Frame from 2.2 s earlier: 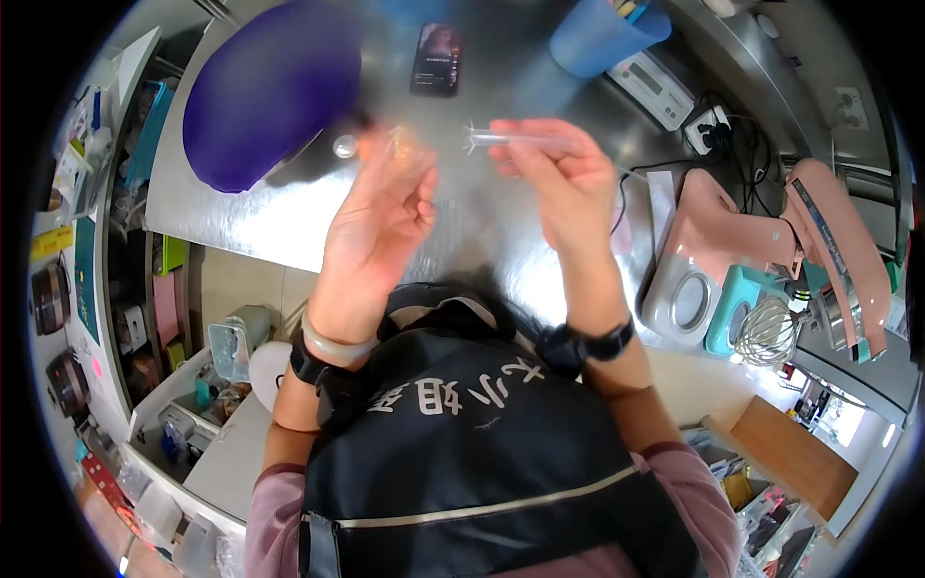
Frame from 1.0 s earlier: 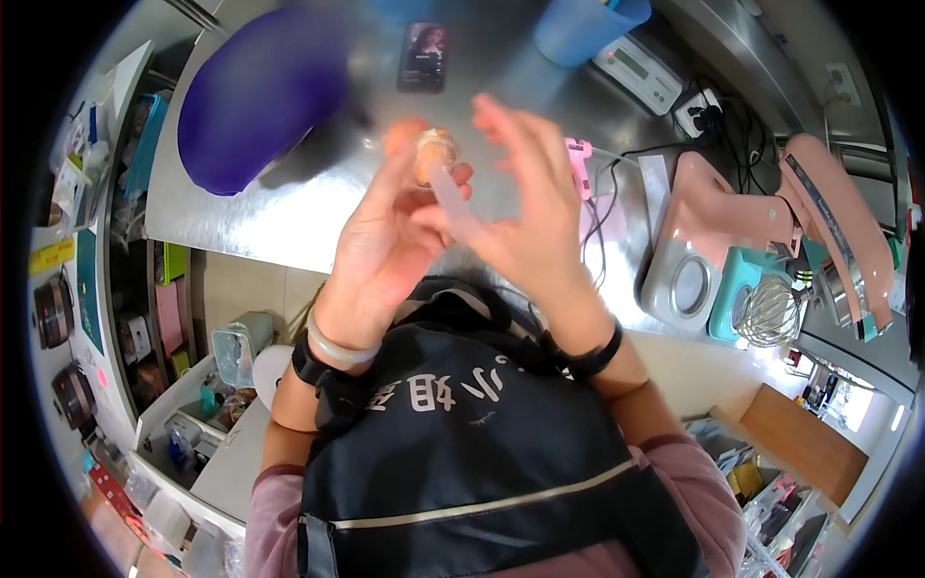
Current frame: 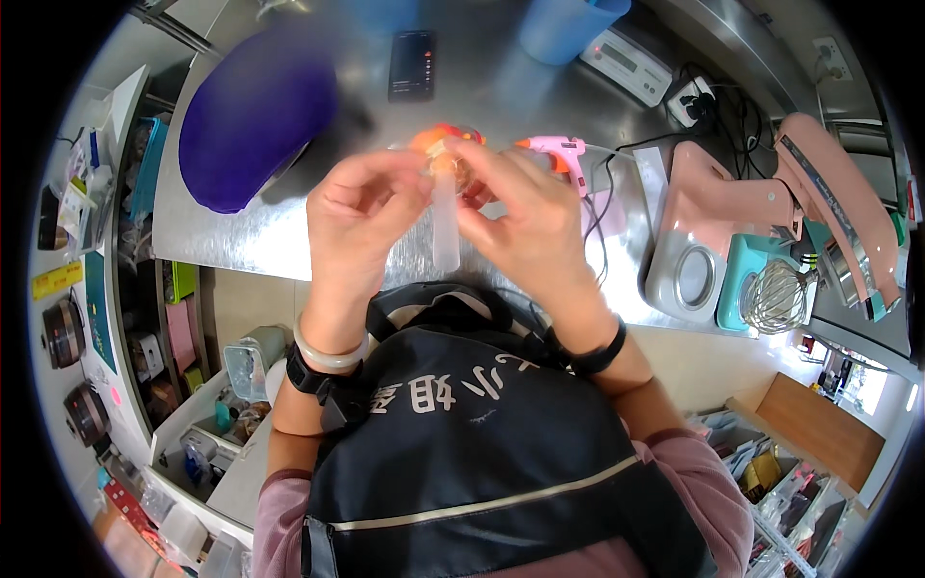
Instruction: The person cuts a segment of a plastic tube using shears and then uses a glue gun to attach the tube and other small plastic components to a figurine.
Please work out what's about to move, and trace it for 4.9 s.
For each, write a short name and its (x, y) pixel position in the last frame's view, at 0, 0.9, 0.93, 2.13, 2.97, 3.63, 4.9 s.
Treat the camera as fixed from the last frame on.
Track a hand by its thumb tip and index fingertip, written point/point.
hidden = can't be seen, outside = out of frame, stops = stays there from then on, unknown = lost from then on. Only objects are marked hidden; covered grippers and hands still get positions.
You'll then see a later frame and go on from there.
orange and red figurine: (441, 149) (436, 152) (437, 152) (440, 161) (460, 129) (457, 132) (435, 140)
translucent plastic tube: (445, 225) (456, 241) (458, 241) (448, 251) (496, 207) (484, 217) (450, 223)
small clear plastic ball: (395, 151) (388, 156) (389, 156) hidden (421, 98) (418, 102) (394, 120)
left hand: (422, 187)/(418, 159) (425, 199)/(423, 178) (426, 199)/(423, 180) (427, 199)/(425, 186) (445, 182)/(441, 145) (450, 182)/(447, 155) (424, 185)/(419, 165)
right hand: (462, 196)/(459, 148) (467, 191)/(455, 156) (466, 191)/(455, 157) (456, 199)/(452, 175) (494, 155)/(493, 131) (490, 165)/(493, 139) (460, 190)/(462, 146)

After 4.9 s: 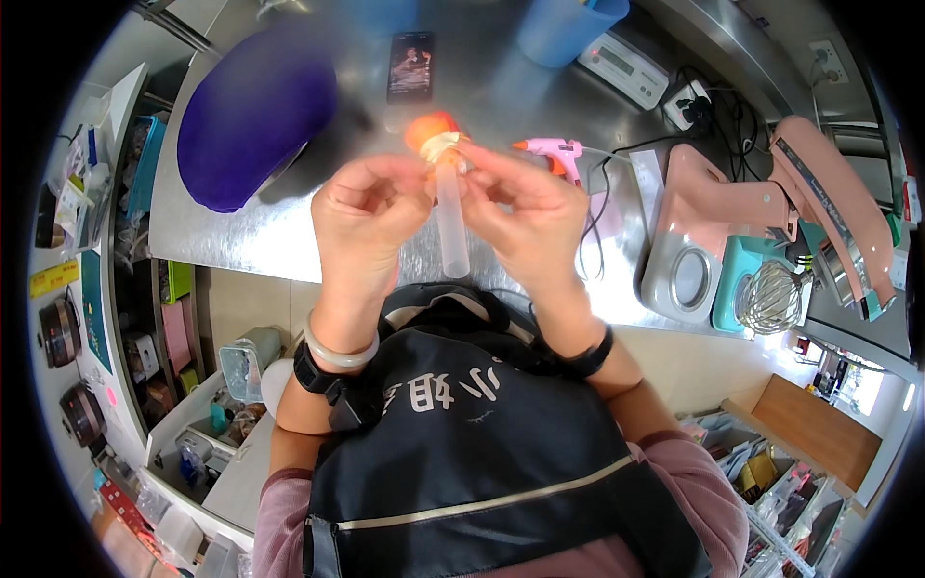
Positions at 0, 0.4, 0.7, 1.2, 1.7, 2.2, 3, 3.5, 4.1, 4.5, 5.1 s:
orange and red figurine: (437, 140) (440, 141) (432, 149) (435, 152) (443, 180) (441, 189) (438, 201) (441, 170) (443, 171) (444, 159) (451, 171)
translucent plastic tube: (451, 223) (447, 225) (432, 231) (451, 219) (435, 221) (440, 220) (455, 205) (456, 209) (427, 187) (429, 176) (435, 164)
small clear plastic ball: (396, 120) (392, 133) (387, 145) hidden hidden hidden hidden hidden hidden hidden hidden
right hand: (460, 190)/(463, 146) (460, 190)/(464, 148) (452, 190)/(451, 155) (454, 169)/(465, 158) (458, 170)/(448, 174) (446, 181)/(453, 174) (457, 180)/(453, 172) (458, 186)/(465, 173) (475, 165)/(464, 163) (474, 168)/(465, 157) (479, 164)/(467, 152)

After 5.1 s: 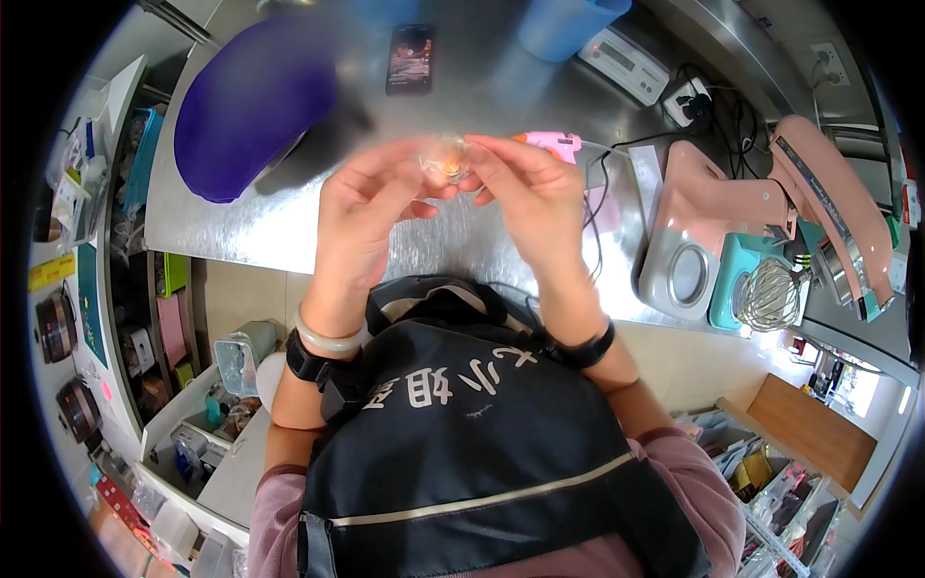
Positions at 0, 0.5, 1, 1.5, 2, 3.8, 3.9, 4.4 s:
translucent plastic tube: (434, 153) (422, 184) (414, 194) (486, 139) (478, 139) (430, 215) (430, 215) (465, 216)
left hand: (415, 166)/(422, 145) (423, 171)/(424, 146) (423, 173)/(423, 149) (435, 185)/(447, 159) (435, 175)/(445, 167) (422, 162)/(412, 151) (422, 163)/(408, 154) (434, 179)/(426, 150)
right hand: (478, 154)/(466, 141) (470, 166)/(463, 149) (462, 166)/(460, 148) (500, 147)/(493, 139) (497, 149)/(493, 136) (505, 153)/(491, 133) (497, 155)/(481, 137) (460, 169)/(460, 161)

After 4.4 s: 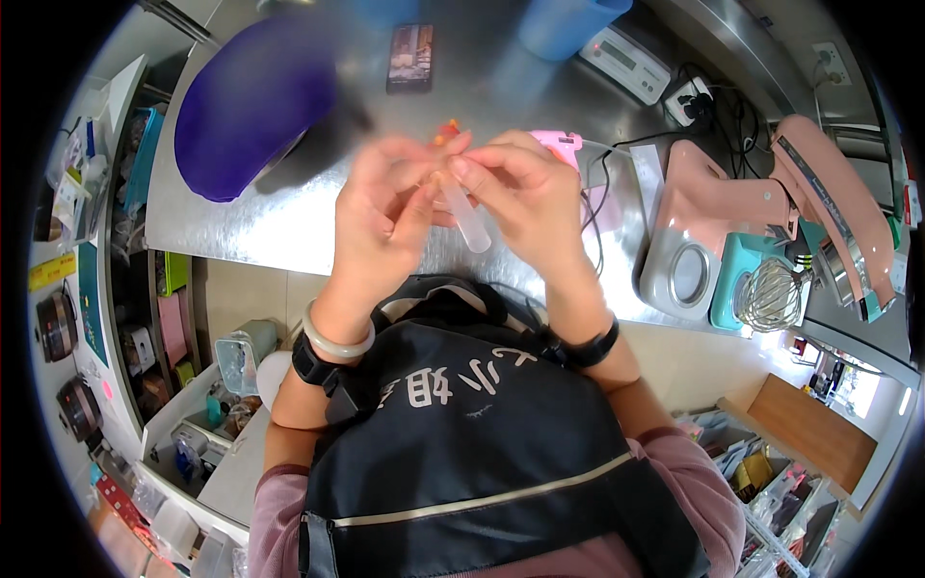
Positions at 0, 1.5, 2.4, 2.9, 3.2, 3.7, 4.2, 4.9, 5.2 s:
translucent plastic tube: (465, 215) (450, 197) (472, 174) (468, 187) (459, 190) (458, 192) (437, 182) (423, 181) (418, 187)
small clear plastic ball: hidden hidden hidden (461, 143) (472, 130) (469, 122) (469, 122) (481, 126) (487, 131)
left hand: (434, 178)/(425, 149) (427, 166)/(429, 127) (432, 183)/(432, 151) (427, 173)/(428, 154) (424, 168)/(425, 147) (421, 167)/(419, 147) (415, 163)/(414, 147) (418, 163)/(419, 141) (421, 164)/(428, 141)
right hand: (459, 168)/(460, 160) (457, 173)/(465, 162) (461, 177)/(466, 136) (458, 177)/(455, 161) (455, 178)/(463, 152) (467, 164)/(459, 155) (470, 163)/(460, 153) (507, 152)/(484, 150) (517, 153)/(497, 145)

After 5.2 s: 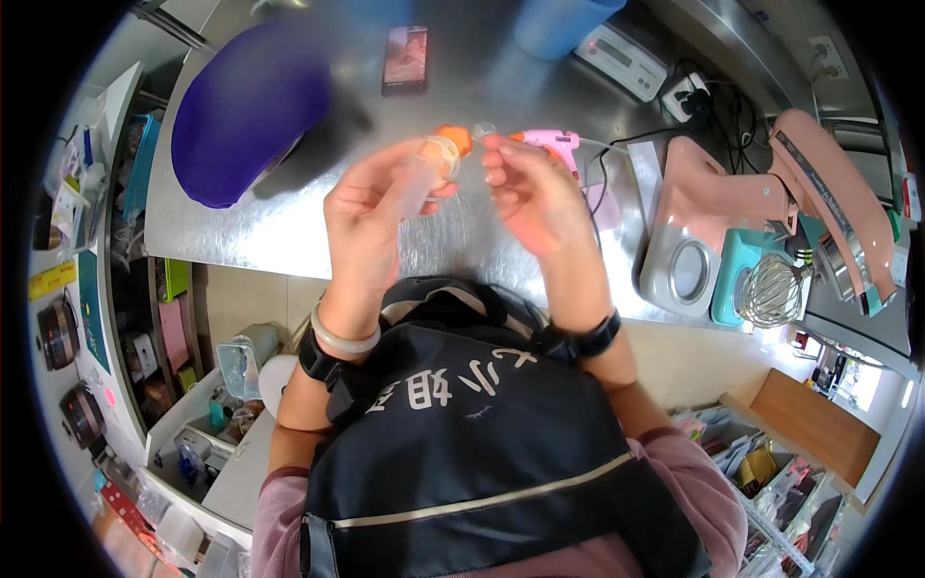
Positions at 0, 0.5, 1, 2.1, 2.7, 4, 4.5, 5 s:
orange and red figurine: (447, 149) (445, 145) (430, 143) (373, 184) (217, 443) (173, 412) (337, 244) (362, 260)
translucent plastic tube: (415, 189) (432, 179) (391, 179) (339, 227) (235, 465) (195, 438) (356, 290) (395, 327)
small clear plastic ball: (483, 131) (478, 129) (452, 111) (375, 155) (204, 434) hidden hidden hidden
left hand: (417, 167)/(423, 143) (412, 161)/(422, 142) (406, 154)/(404, 151) (346, 206)/(354, 205) (224, 458)/(227, 453) (179, 427)/(181, 415) (327, 267)/(333, 246) (369, 292)/(372, 273)
right hand: (514, 154)/(494, 145) (486, 163)/(473, 160) (452, 195)/(454, 179) (409, 198)/(405, 211) (195, 377)/(207, 379) (184, 427)/(178, 416) (362, 255)/(366, 248) (425, 223)/(416, 217)

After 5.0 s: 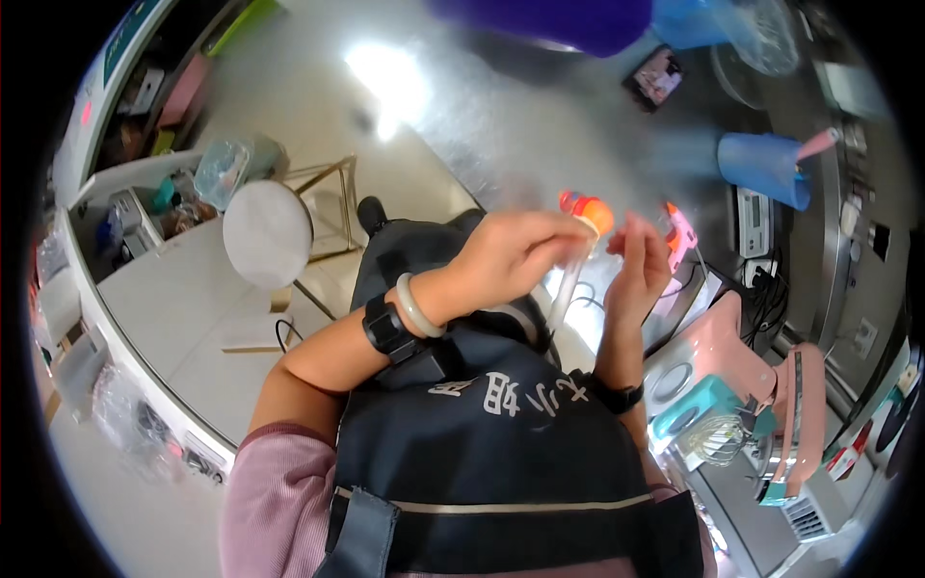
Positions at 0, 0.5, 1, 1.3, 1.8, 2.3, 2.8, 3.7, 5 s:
orange and red figurine: (587, 215) (356, 239) (355, 378) (382, 378) (391, 378) (386, 370) (381, 365) (401, 417) (631, 186)
translucent plastic tube: (565, 292) (371, 300) (359, 400) (380, 402) (386, 399) (385, 393) (386, 386) (434, 440) (564, 249)
small clear plastic ball: hidden hidden hidden hidden hidden (393, 276) hidden hidden (605, 194)
left hand: (567, 244)/(583, 232) (355, 274)/(362, 258) (353, 390)/(354, 383) (374, 390)/(379, 384) (383, 391)/(384, 385) (383, 382)/(382, 378) (381, 378)/(380, 372) (411, 432)/(401, 416) (627, 151)/(636, 204)
right hand: (632, 230)/(623, 216) (407, 191)/(403, 197) (369, 295)/(373, 288) (381, 302)/(380, 298) (389, 298)/(386, 291) (390, 281)/(391, 271) (390, 277)/(393, 274) (407, 396)/(396, 393) (600, 194)/(607, 186)

